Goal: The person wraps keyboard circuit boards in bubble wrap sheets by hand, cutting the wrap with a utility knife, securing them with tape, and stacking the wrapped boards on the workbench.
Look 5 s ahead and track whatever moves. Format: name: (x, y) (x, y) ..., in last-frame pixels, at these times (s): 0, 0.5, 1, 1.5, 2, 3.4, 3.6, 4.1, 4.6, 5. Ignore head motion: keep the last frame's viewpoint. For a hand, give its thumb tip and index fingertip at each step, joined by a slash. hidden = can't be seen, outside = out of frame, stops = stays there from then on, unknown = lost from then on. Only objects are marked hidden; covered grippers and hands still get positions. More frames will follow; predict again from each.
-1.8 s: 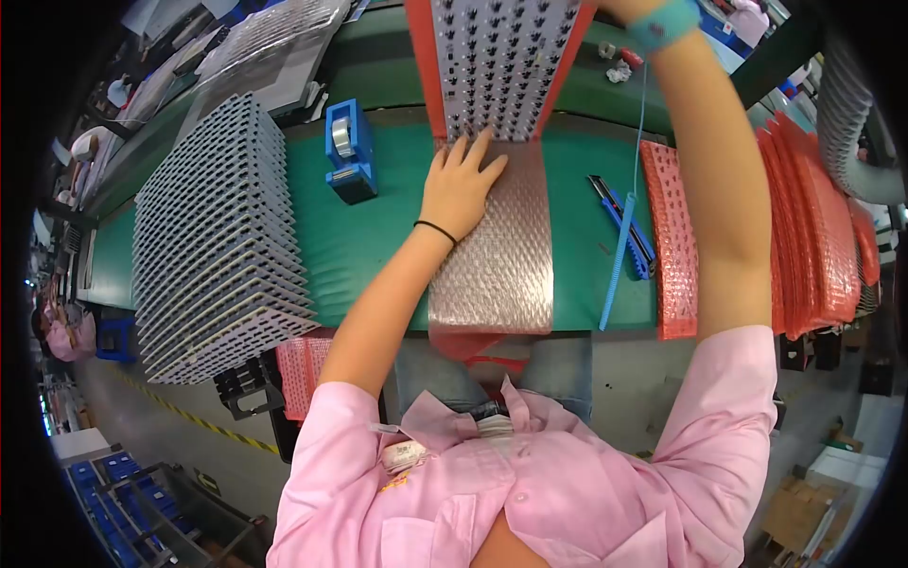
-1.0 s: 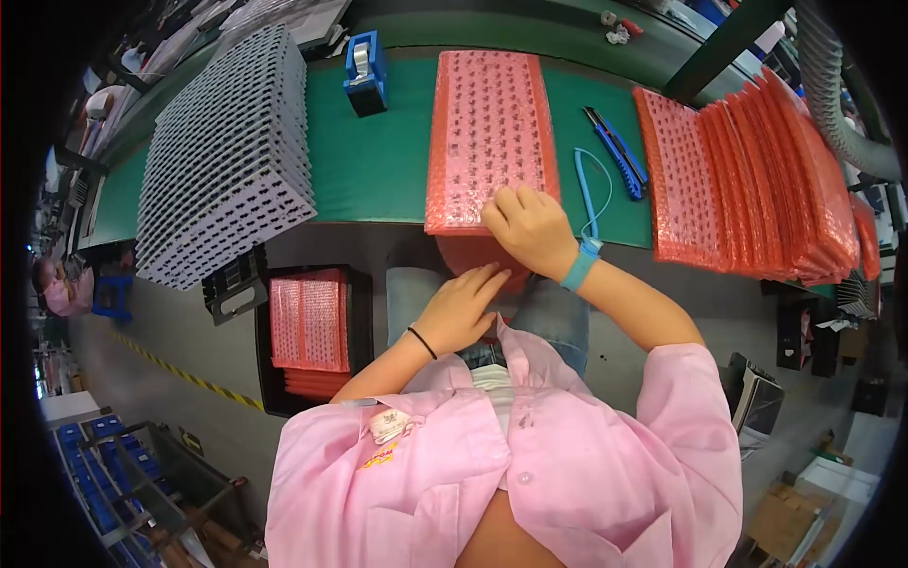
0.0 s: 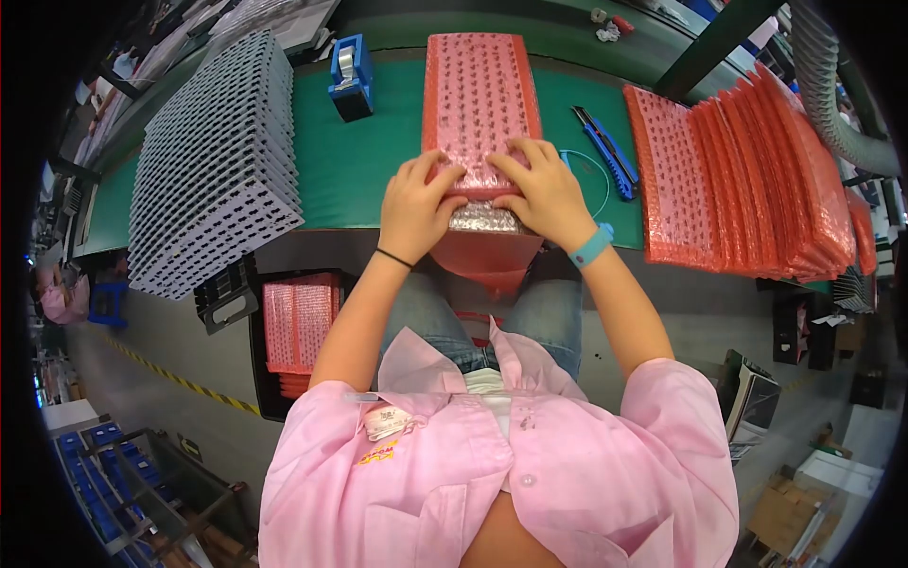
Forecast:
circuit boards wrapped in pink bubble wrap: (481, 111) (477, 80) stops
long pink bubble wrap strip: (485, 241) (489, 217) (488, 217) (474, 225) (482, 223) (483, 242) (484, 242) (488, 203) stops
blue utility knife: (607, 153) (607, 153) (607, 153) (607, 153) (607, 153) (607, 153) (607, 153) (605, 139) (604, 154) (531, 146)
left hand: (458, 201)/(462, 171) (463, 164)/(465, 136) (500, 283)/(503, 261) (453, 313)/(435, 297) (468, 339)/(460, 313) (422, 257)/(439, 255) (425, 254)/(445, 257) (429, 245)/(429, 229) (486, 129)/(493, 108) (467, 219)/(471, 199)
right hand: (504, 200)/(492, 158) (508, 161)/(499, 123) (533, 292)/(520, 271) (553, 286)/(562, 276) (533, 212)/(512, 202) (604, 290)/(604, 278) (577, 271)/(573, 254) (610, 159)/(617, 143) (606, 167)/(605, 161) (543, 160)/(542, 146)

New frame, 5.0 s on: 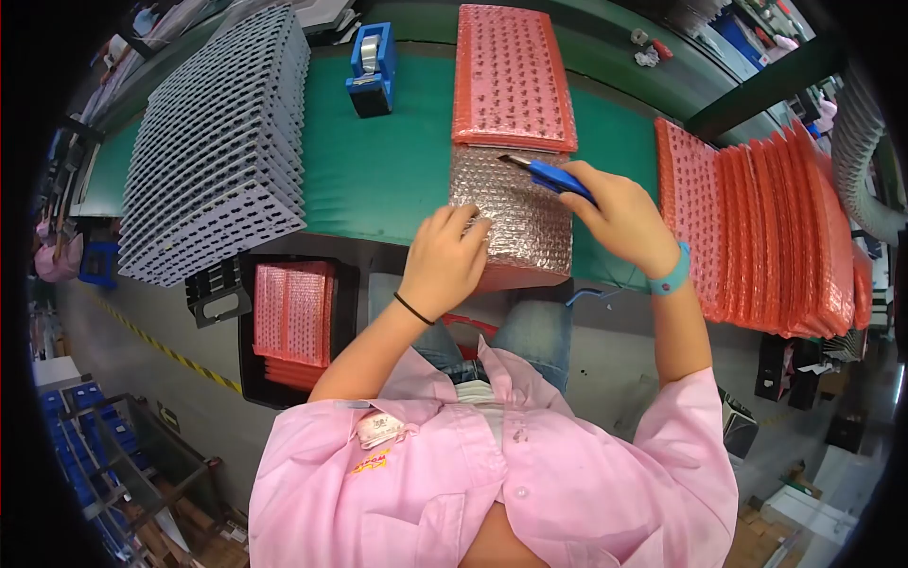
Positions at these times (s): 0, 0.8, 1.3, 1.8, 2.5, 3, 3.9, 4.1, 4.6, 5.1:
blue utility knife: (560, 180) (506, 189) (529, 187) (621, 202) (513, 241) stops
blue tape dispenser: (372, 70) (372, 70) (372, 70) (372, 70) (372, 70) (372, 70) (371, 72) (383, 96) (392, 117) (392, 118)
left hand: (480, 245)/(487, 225) (480, 259)/(485, 229) (488, 253)/(492, 219) (484, 266)/(489, 230) (439, 249)/(436, 208) (354, 88)/(349, 90) (358, 60)/(361, 66) (359, 101)/(367, 105) (364, 147)/(369, 150) (362, 181)/(367, 183)
right hand: (570, 198)/(572, 182) (519, 195)/(522, 182) (548, 195)/(542, 179) (640, 211)/(635, 195) (542, 258)/(527, 221) (524, 208)/(517, 166) (379, 97)/(390, 95) (389, 133)/(402, 128) (393, 158)/(409, 150) (398, 162)/(411, 154)

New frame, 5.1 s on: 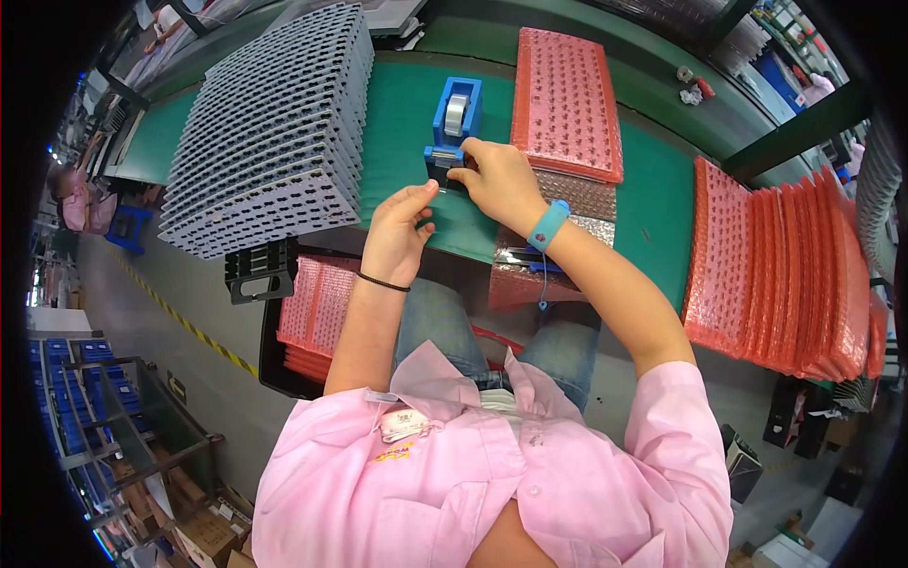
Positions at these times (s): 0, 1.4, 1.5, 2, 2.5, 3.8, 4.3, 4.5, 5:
left hand: (422, 186)/(426, 189) (503, 210)/(532, 176) (506, 196)/(546, 174) (530, 151)/(552, 103) (526, 146)/(523, 90) (556, 164)/(556, 97) (541, 162)/(563, 97) (542, 163)/(568, 102) (542, 165)/(564, 104)
right hand: (457, 173)/(470, 167) (628, 201)/(619, 183) (631, 205)/(622, 193) (619, 172)/(619, 170) (599, 155)/(597, 147) (609, 110)/(609, 97) (593, 160)/(589, 148) (587, 151)/(584, 139) (577, 149)/(572, 136)

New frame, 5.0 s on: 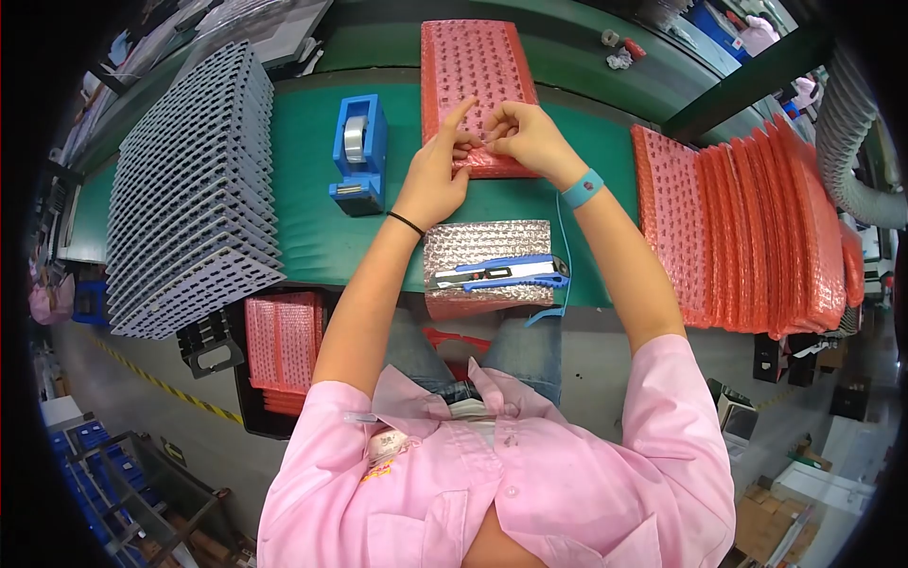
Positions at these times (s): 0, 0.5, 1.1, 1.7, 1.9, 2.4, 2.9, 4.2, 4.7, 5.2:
left hand: (459, 173)/(470, 103) (461, 173)/(487, 137) (494, 183)/(501, 143) (493, 156)/(487, 114) (495, 154)/(482, 110) (506, 148)/(489, 101) (510, 132)/(491, 92) (504, 224)/(480, 166) (455, 281)/(443, 204) (405, 155)/(422, 150)
right hand: (495, 147)/(488, 133) (500, 144)/(497, 118) (489, 111)/(501, 97) (502, 143)/(502, 129) (497, 141)/(498, 131) (517, 131)/(502, 122) (520, 128)/(503, 121) (517, 134)/(507, 122) (507, 138)/(519, 112) (539, 129)/(547, 124)

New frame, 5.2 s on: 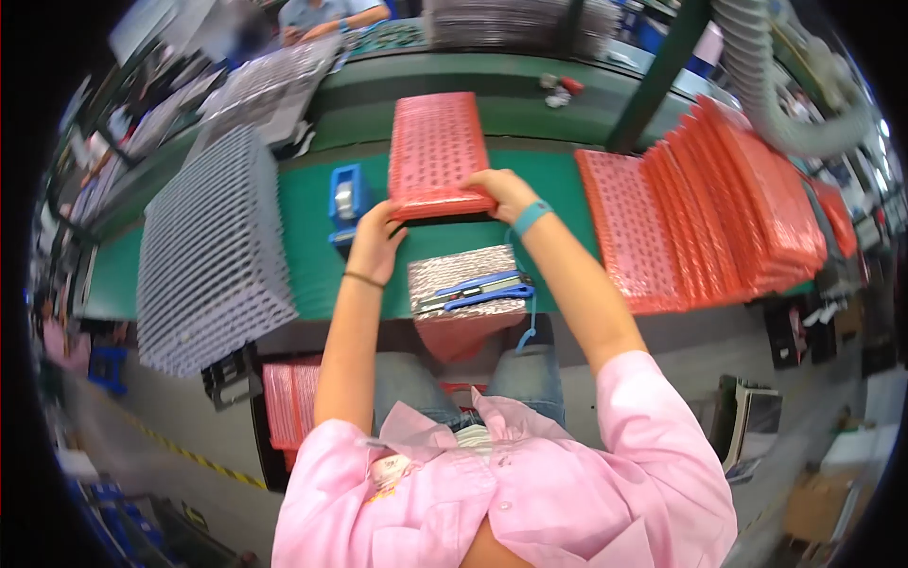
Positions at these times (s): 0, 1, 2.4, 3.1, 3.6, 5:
circuit boards wrapped in pink bubble wrap: (438, 156) (631, 234) stops
long pink bubble wrap strip: (467, 295) (467, 295) (465, 292) (412, 263) (432, 420) (289, 366)
blue utility knife: (478, 293) (478, 293) (505, 243) (546, 235) stops
left hand: (385, 208)/(398, 203) (433, 337)/(446, 288) (437, 332)/(438, 327) (382, 316)/(384, 307) (419, 464)/(429, 431) (240, 399)/(242, 404)
right hand: (489, 171)/(497, 167) (691, 287)/(700, 281) (530, 265)/(525, 233) (494, 296)/(486, 260) (412, 365)/(402, 363) (641, 366)/(638, 341)

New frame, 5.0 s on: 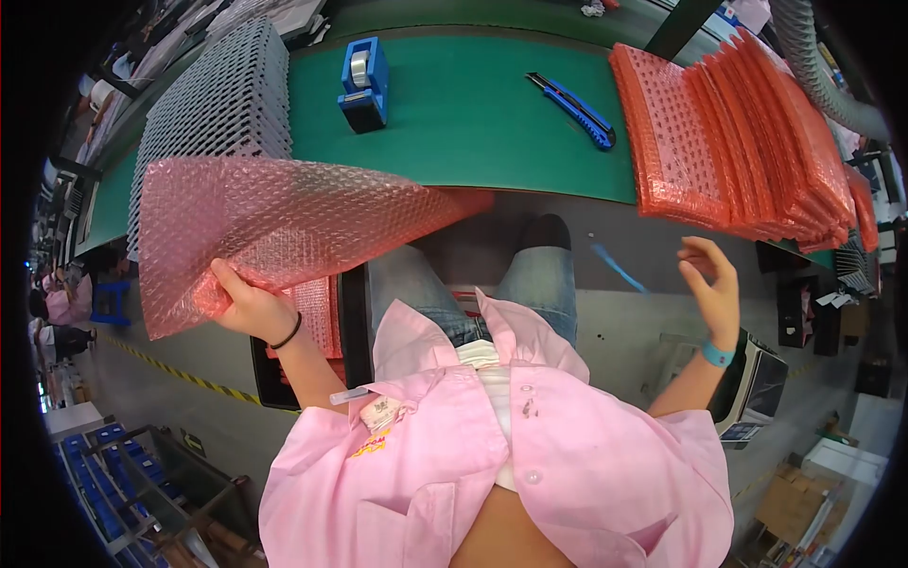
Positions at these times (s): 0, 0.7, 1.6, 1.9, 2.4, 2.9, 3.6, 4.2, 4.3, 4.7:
long pink bubble wrap strip: (277, 230) (438, 365) (377, 154) (411, 100) (356, 82) (232, 390) (243, 411) (184, 488) (92, 334) (506, 127)
left hand: (217, 269)/(220, 275) (375, 365)/(401, 332) (462, 241)/(407, 176) (437, 205)/(425, 189) (325, 140)/(322, 126) (144, 455)/(124, 425) (143, 560)/(144, 563) unknown
right hand: (671, 269)/(670, 240) (487, 363)/(457, 348) (477, 186)/(482, 120) (527, 124)/(541, 79) (504, 181)/(494, 156) (408, 237)/(396, 232) (350, 289)/(329, 273) (360, 306)/(349, 305) (423, 314)/(416, 308) (535, 316)/(533, 307)

